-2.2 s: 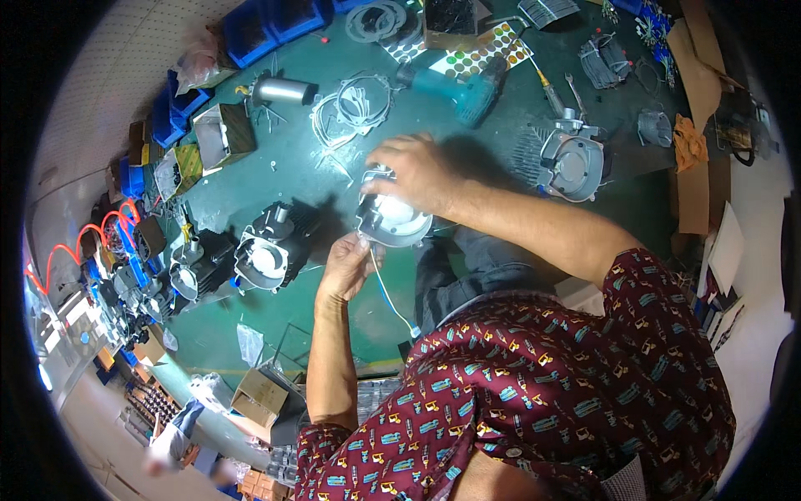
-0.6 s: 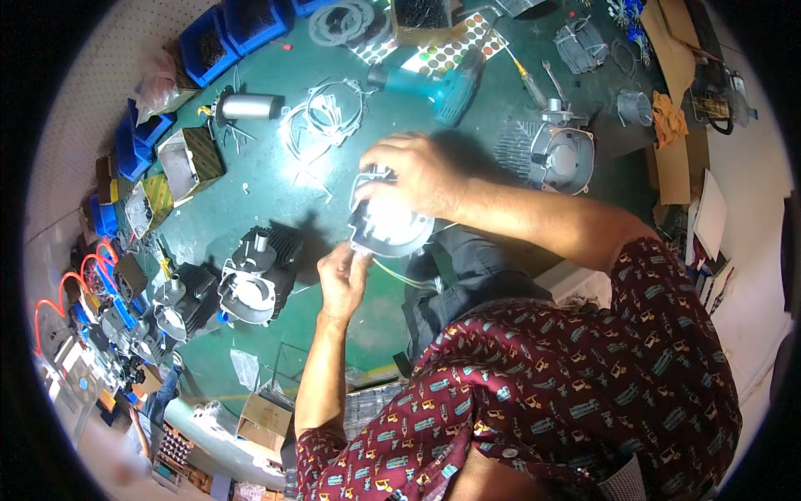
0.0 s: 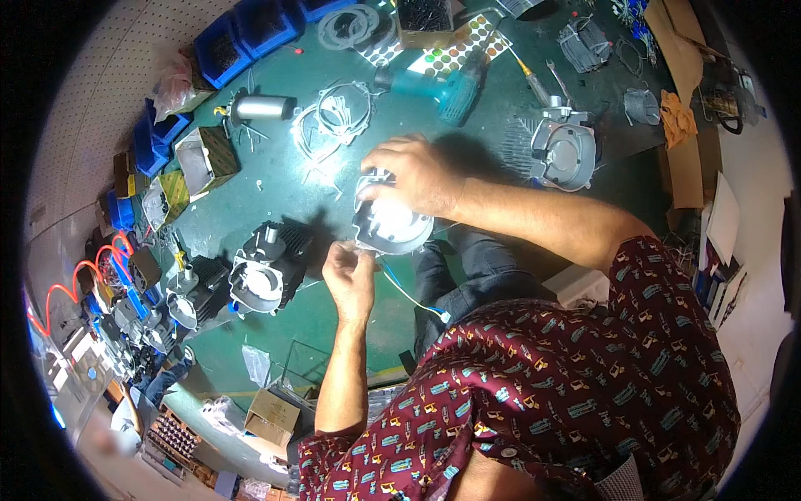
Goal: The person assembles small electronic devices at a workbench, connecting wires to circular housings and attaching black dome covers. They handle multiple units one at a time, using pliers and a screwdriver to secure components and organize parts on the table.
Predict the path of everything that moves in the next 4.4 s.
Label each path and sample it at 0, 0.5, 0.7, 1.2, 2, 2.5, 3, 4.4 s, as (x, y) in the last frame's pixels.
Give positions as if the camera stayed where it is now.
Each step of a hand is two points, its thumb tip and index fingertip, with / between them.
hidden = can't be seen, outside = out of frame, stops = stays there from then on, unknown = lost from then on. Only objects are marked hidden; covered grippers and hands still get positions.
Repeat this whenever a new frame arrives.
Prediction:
finned round metal housing: (394, 219) (392, 216) (395, 218) (394, 220) (397, 223) (394, 209) (388, 210) (259, 266)
wire lead with blue gland and white plug: (400, 287) (407, 284) (411, 285) (419, 251) (425, 275) (406, 275) (369, 299) (242, 312)
left hand: (368, 247)/(364, 245) (362, 244)/(366, 243) (368, 247)/(377, 250) (372, 254)/(363, 260) (374, 251)/(381, 258) (370, 242)/(378, 248) (359, 242)/(372, 250) (240, 314)/(244, 307)
right hand: (365, 196)/(369, 170) (365, 192)/(371, 167) (367, 194)/(372, 169) (364, 198)/(369, 172) (365, 201)/(367, 173) (365, 194)/(367, 168) (358, 198)/(357, 170) (249, 337)/(260, 334)

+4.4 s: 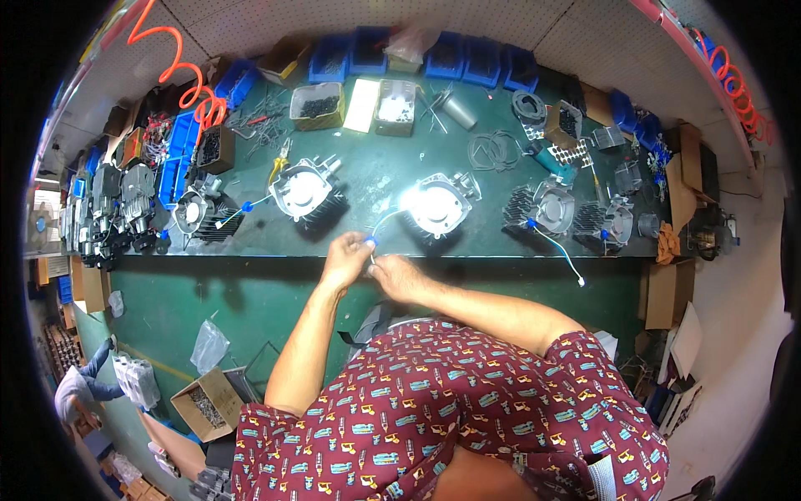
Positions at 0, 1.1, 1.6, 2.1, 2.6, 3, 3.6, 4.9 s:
finned round metal housing: (439, 208) (424, 213) (420, 217) (417, 219) (408, 215) (408, 212) (407, 208) (396, 212)
wire lead with blue gland and white plug: (373, 243) (375, 256) (375, 255) (366, 254) (354, 252) (351, 249) (349, 250) (333, 242)
left hand: (372, 244)/(371, 241) (384, 222)/(386, 220) (386, 219)/(388, 220) (383, 217)/(387, 219) (373, 215)/(375, 222) (373, 217)/(373, 218) (377, 208)/(371, 210) (300, 240)/(300, 239)
right hand: (370, 271)/(376, 275) (426, 183)/(432, 178) (420, 186)/(427, 183) (416, 204)/(418, 186) (411, 195)/(410, 188) (408, 193)/(407, 186) (410, 192)/(406, 181) (407, 212)/(405, 195)

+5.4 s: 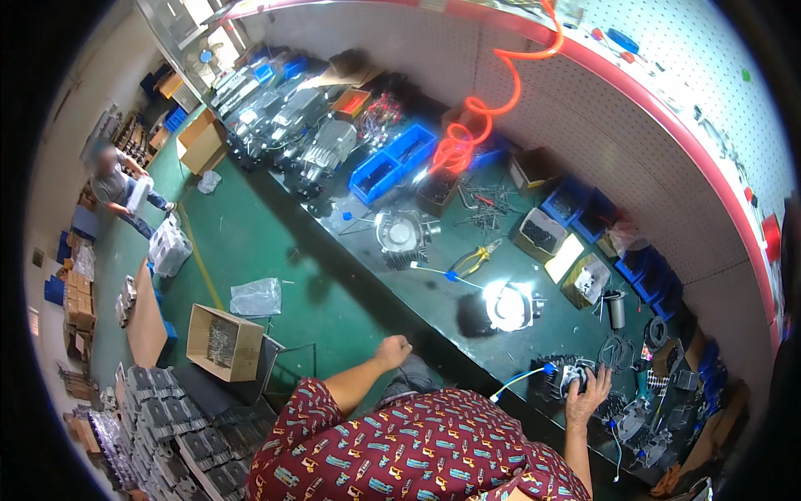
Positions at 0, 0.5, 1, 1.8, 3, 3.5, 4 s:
left hand: (411, 347)/(406, 348) (369, 307)/(368, 311) (388, 325)/(384, 334) (409, 337)/(395, 337) (477, 382)/(460, 386) (473, 401)/(461, 411) (459, 445)/(448, 454)
right hand: (578, 382)/(588, 372) (585, 394)/(598, 386) (581, 430)/(592, 424) (488, 463)/(493, 461) (541, 486)/(542, 485) (633, 448)/(635, 446) (635, 416)/(639, 413)

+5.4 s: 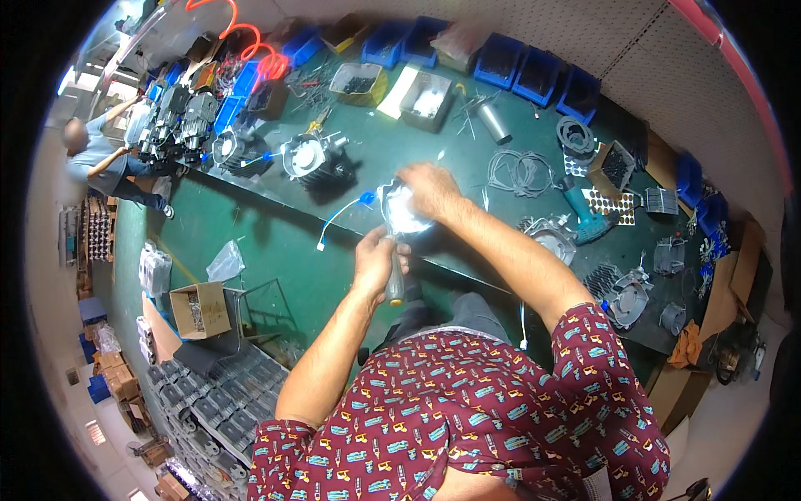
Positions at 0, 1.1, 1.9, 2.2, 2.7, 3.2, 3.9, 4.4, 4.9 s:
finned round metal housing: (407, 208) (409, 210) (409, 209) (407, 213) (406, 211) (428, 206) (428, 206) (428, 206) (410, 204)
wire lead with blue gland and white plug: (340, 213) (340, 213) (340, 213) (340, 213) (340, 213) (340, 213) (355, 217) (361, 217) (355, 239)
screwdriver with gray and yellow handle: (394, 266) (400, 268) (402, 263) (395, 266) (344, 210) (403, 155) (426, 153) stops
left hand: (391, 238)/(391, 225) (396, 233)/(401, 232) (397, 227)/(405, 228) (394, 231)/(402, 233) (346, 221)/(347, 217) (383, 160)/(388, 144) (379, 205)/(386, 204) (384, 200)/(388, 199) (379, 199)/(384, 194)
right hand: (410, 198)/(401, 175) (398, 207)/(395, 182) (399, 205)/(400, 186) (397, 208)/(397, 192) (398, 203)/(396, 186) (376, 216)/(385, 201) (349, 226)/(354, 228) (356, 238)/(362, 242) (415, 181)/(433, 172)

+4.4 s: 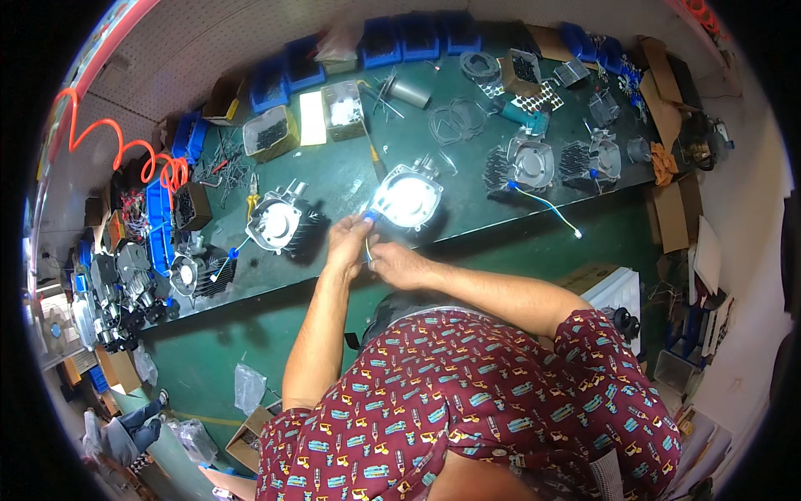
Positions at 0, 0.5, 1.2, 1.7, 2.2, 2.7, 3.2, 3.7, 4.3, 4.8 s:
finned round metal housing: (409, 198) (395, 205) (385, 220) (386, 222) (385, 223) (386, 222) (383, 224) (383, 225) (386, 227) (391, 226)
wire lead with blue gland and white plug: (368, 243) (379, 263) (380, 257) (376, 267) (380, 263) (378, 261) (373, 273) (385, 256) (387, 238) (387, 253)
left hand: (369, 219)/(369, 216) (363, 221)/(362, 215) (359, 224)/(362, 225) (361, 235)/(356, 227) (365, 231)/(365, 229) (364, 228)/(363, 231) (357, 235)/(354, 231) (359, 232)/(363, 234) (364, 241)/(364, 245) (367, 236)/(364, 246)
right hand: (372, 267)/(378, 267) (399, 176)/(407, 159) (383, 180)/(390, 175) stops

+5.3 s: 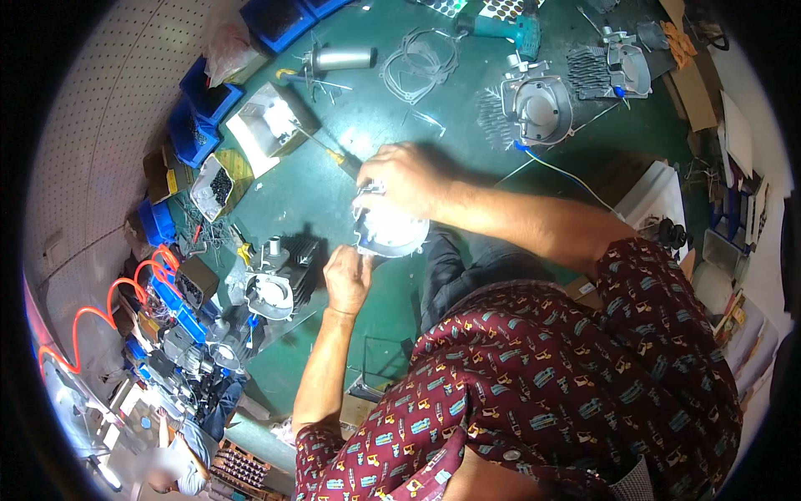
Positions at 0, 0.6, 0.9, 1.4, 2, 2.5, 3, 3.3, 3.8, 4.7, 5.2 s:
wire lead with blue gland and white plug: (377, 258) (407, 288) (414, 290) (401, 285) (403, 274) (408, 264) (408, 258) (375, 261) (414, 282) (401, 265) (369, 298)
left hand: (369, 256)/(361, 260) (374, 259)/(380, 265) (371, 263)/(376, 260) (372, 260)/(364, 256) (363, 259)/(358, 259) (356, 254)/(360, 255) (368, 256)/(371, 268) (371, 255)/(363, 260) (364, 254)/(370, 258) (363, 247)/(372, 252) (359, 251)/(365, 261)
right hand: (361, 206)/(367, 188) (358, 212)/(364, 193) (359, 215)/(365, 196) (357, 208)/(363, 190) (356, 209)/(360, 192) (350, 209)/(358, 191) (356, 205)/(365, 189) (358, 207)/(364, 189) (361, 206)/(369, 188) (353, 204)/(360, 186) (349, 214)/(353, 197)

